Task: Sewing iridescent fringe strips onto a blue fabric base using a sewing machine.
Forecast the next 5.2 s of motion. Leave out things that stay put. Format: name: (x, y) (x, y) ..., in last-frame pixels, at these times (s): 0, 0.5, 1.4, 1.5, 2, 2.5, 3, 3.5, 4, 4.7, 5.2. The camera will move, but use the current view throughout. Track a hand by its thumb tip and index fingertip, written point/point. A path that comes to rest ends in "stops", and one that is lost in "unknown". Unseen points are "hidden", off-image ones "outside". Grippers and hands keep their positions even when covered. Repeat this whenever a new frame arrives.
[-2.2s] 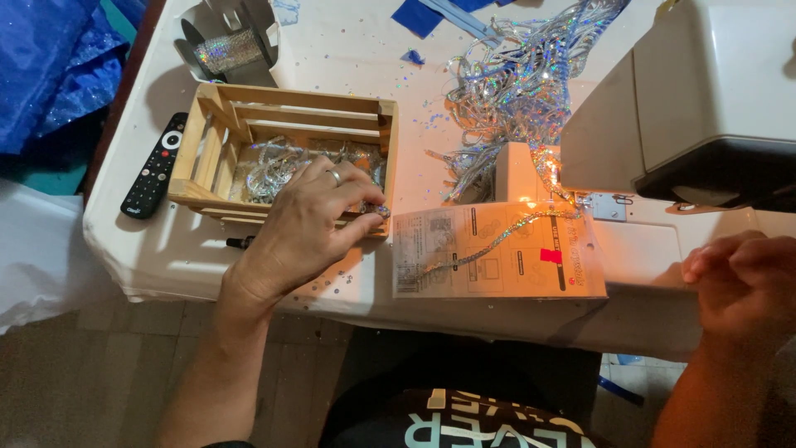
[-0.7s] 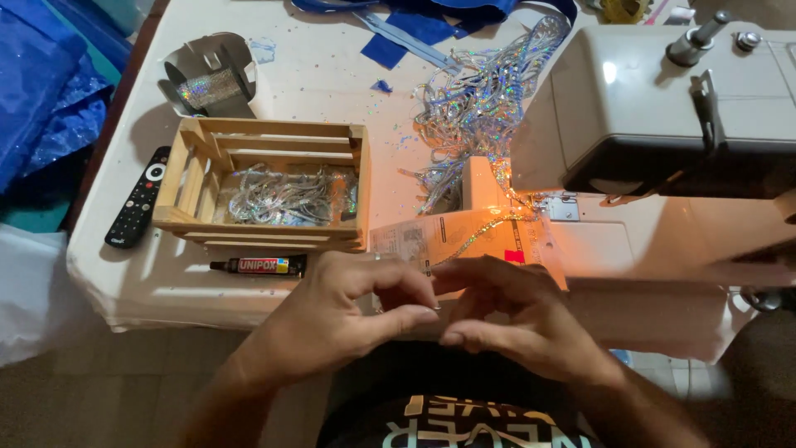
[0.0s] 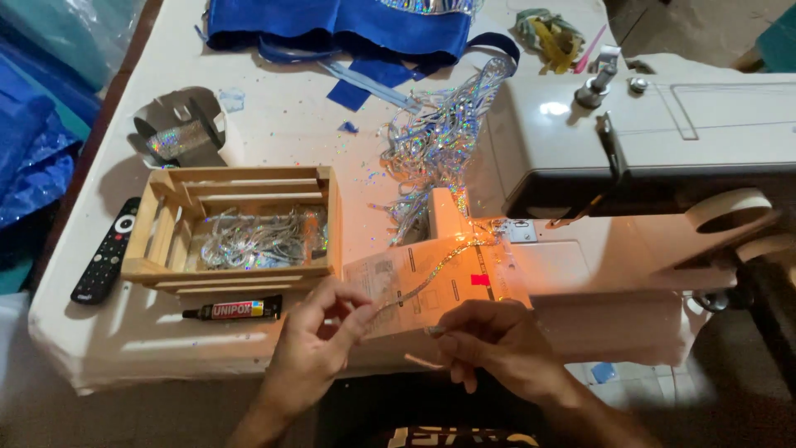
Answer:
iridescent silver fringe strip: (429, 339) (413, 342) (408, 362) (408, 364) (424, 352) (455, 301) (462, 320) (462, 320) (468, 324) (488, 259) (487, 255)
left hand: (372, 315)/(374, 315) (397, 340)/(425, 334) (394, 333)/(409, 335) (395, 334)/(406, 339) (425, 345)/(424, 352) (455, 320)/(457, 322) (459, 334)/(467, 326) (466, 316)/(463, 327) (472, 319)/(470, 329) (475, 260)/(486, 258) (477, 264)/(476, 267)
right hand: (443, 341)/(440, 334) (427, 368)/(421, 358) (420, 375)/(418, 367) (422, 376)/(417, 370) (442, 385)/(436, 352) (491, 302)/(512, 294) (466, 300)/(506, 292) (508, 305)/(545, 301) (498, 322)/(541, 313) (509, 263)/(525, 259) (507, 259)/(523, 255)

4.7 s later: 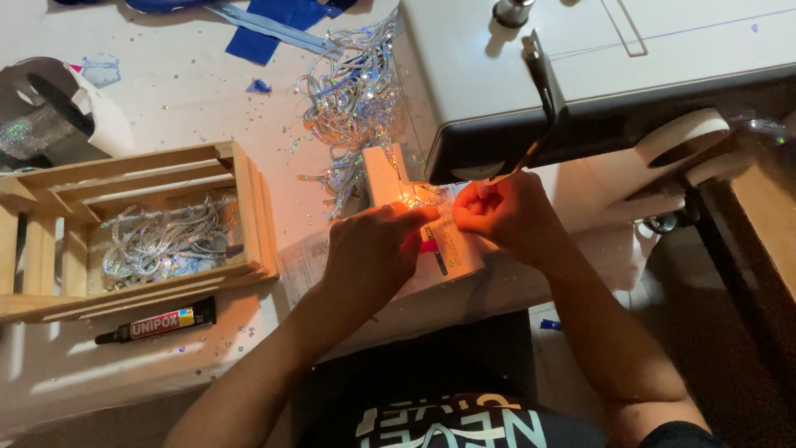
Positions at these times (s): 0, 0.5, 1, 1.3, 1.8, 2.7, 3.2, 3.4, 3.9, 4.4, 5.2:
iridescent silver fringe strip: (438, 218) (437, 214) (438, 210) (436, 211) (399, 223) (373, 232) stops
iridescent silver fringe strip: hidden hidden hidden hidden hidden hidden hidden hidden hidden (138, 195) (344, 301)
left hand: (418, 227)/(431, 222) (423, 230)/(423, 232) (422, 233)/(425, 229) (422, 238)/(421, 229) (373, 238)/(376, 237) (265, 268)/(274, 246) (156, 228)/(171, 225) (191, 220)/(195, 214) (196, 213)/(197, 216) (127, 211)/(136, 211) (333, 310)/(331, 315)
right hand: (458, 221)/(474, 215) (456, 216)/(472, 210) (465, 213)/(459, 208) (456, 219)/(459, 213) (453, 221)/(461, 215) (499, 198)/(484, 195) (530, 197)/(540, 210) (560, 174)/(562, 206) (567, 169)/(566, 207) (555, 195)/(558, 219) (388, 299)/(381, 281)

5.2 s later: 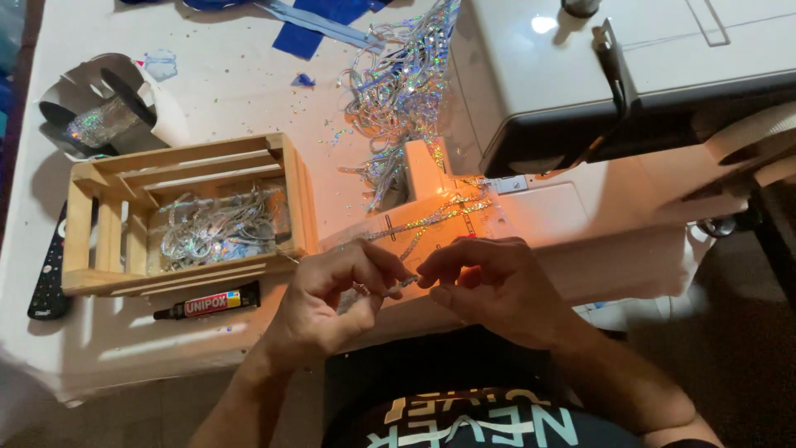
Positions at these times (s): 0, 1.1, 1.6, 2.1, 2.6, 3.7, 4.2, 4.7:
iridescent silver fringe strip: (388, 291) (397, 299) (426, 299) (469, 229) (475, 221) (469, 212) stops
left hand: (378, 299)/(377, 304) (398, 302)/(395, 307) (419, 303)/(417, 310) (457, 243)/(468, 231) (467, 234)/(469, 232) stops
right hand: (431, 292)/(425, 274) (466, 314)/(458, 304) (456, 294)/(454, 288) (504, 229)/(513, 222) (503, 224)/(509, 215) (507, 222)/(512, 208) (507, 217)/(512, 202) (504, 206)/(517, 198)

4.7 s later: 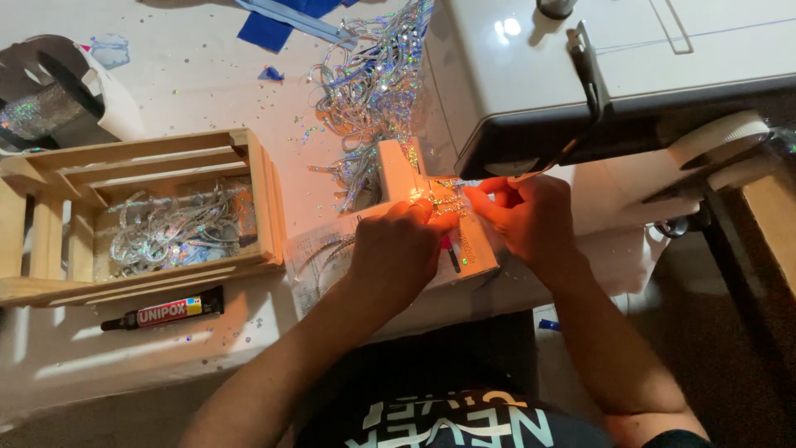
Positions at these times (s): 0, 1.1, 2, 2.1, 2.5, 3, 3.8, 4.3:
iridescent silver fringe strip: (442, 210) (443, 210) (396, 230) (399, 230) (422, 220) (403, 229) (388, 232) (388, 232)
left hand: (440, 238)/(439, 234) (440, 239)/(434, 240) (354, 231)/(358, 233) (369, 234)/(379, 226) (427, 239)/(435, 227) (398, 272)/(417, 257) (111, 269)/(108, 271) (188, 213)/(201, 212)
right hand: (478, 206)/(490, 198) (477, 225)/(489, 208) (471, 212)/(483, 204) (473, 210)/(481, 204) (500, 198)/(506, 204) (567, 243)/(567, 259) (668, 281)/(660, 290) (626, 268)/(626, 282)

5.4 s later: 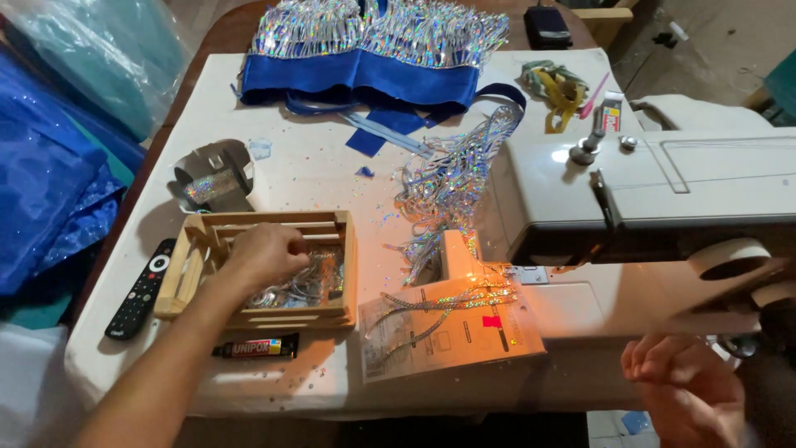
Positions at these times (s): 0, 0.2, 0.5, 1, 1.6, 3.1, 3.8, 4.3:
iridescent silver fringe strip: (306, 264) (279, 260) (249, 248) (259, 233) (312, 284) (476, 376) (512, 309) (512, 308)
left hand: (302, 258)/(300, 261) (279, 256)/(281, 258) (239, 252)/(244, 246) (252, 234)/(251, 232) (303, 288)/(300, 287) (474, 382)/(474, 378) (496, 316)/(507, 311) (496, 313)/(502, 316)
right hand: (678, 402)/(671, 383) (688, 399)/(674, 399) (680, 405)/(663, 415) (676, 407)/(661, 417) (564, 394)/(567, 385) (510, 372)/(506, 359) (533, 318)/(536, 312) (528, 319)/(533, 302)

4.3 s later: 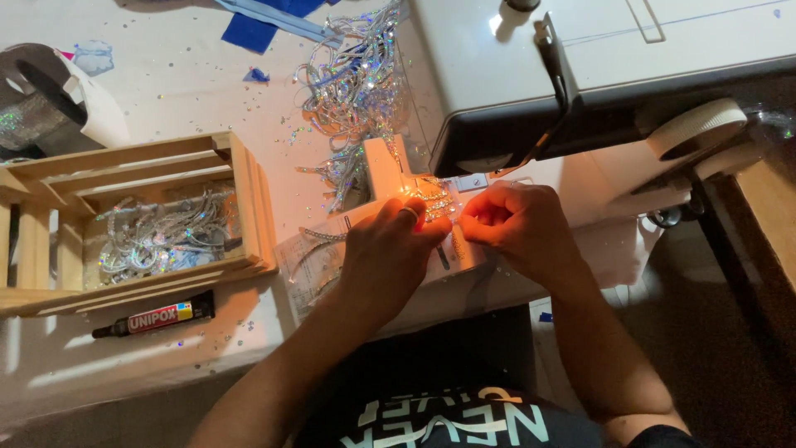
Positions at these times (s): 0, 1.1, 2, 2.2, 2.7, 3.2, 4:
iridescent silver fringe strip: (450, 223) (430, 227) (367, 248) (377, 244) stops
left hand: (430, 234)/(437, 236) (414, 237)/(416, 232) (244, 301)/(242, 298) (211, 300)/(209, 297) (196, 230)/(195, 221) (199, 226)/(188, 224) (189, 218)/(180, 218)
right hand: (466, 234)/(471, 215) (463, 231)/(473, 215) (463, 224)/(473, 223) (473, 213)/(481, 213) (539, 182)/(542, 202) (541, 187)/(540, 198) (539, 185)/(536, 196)

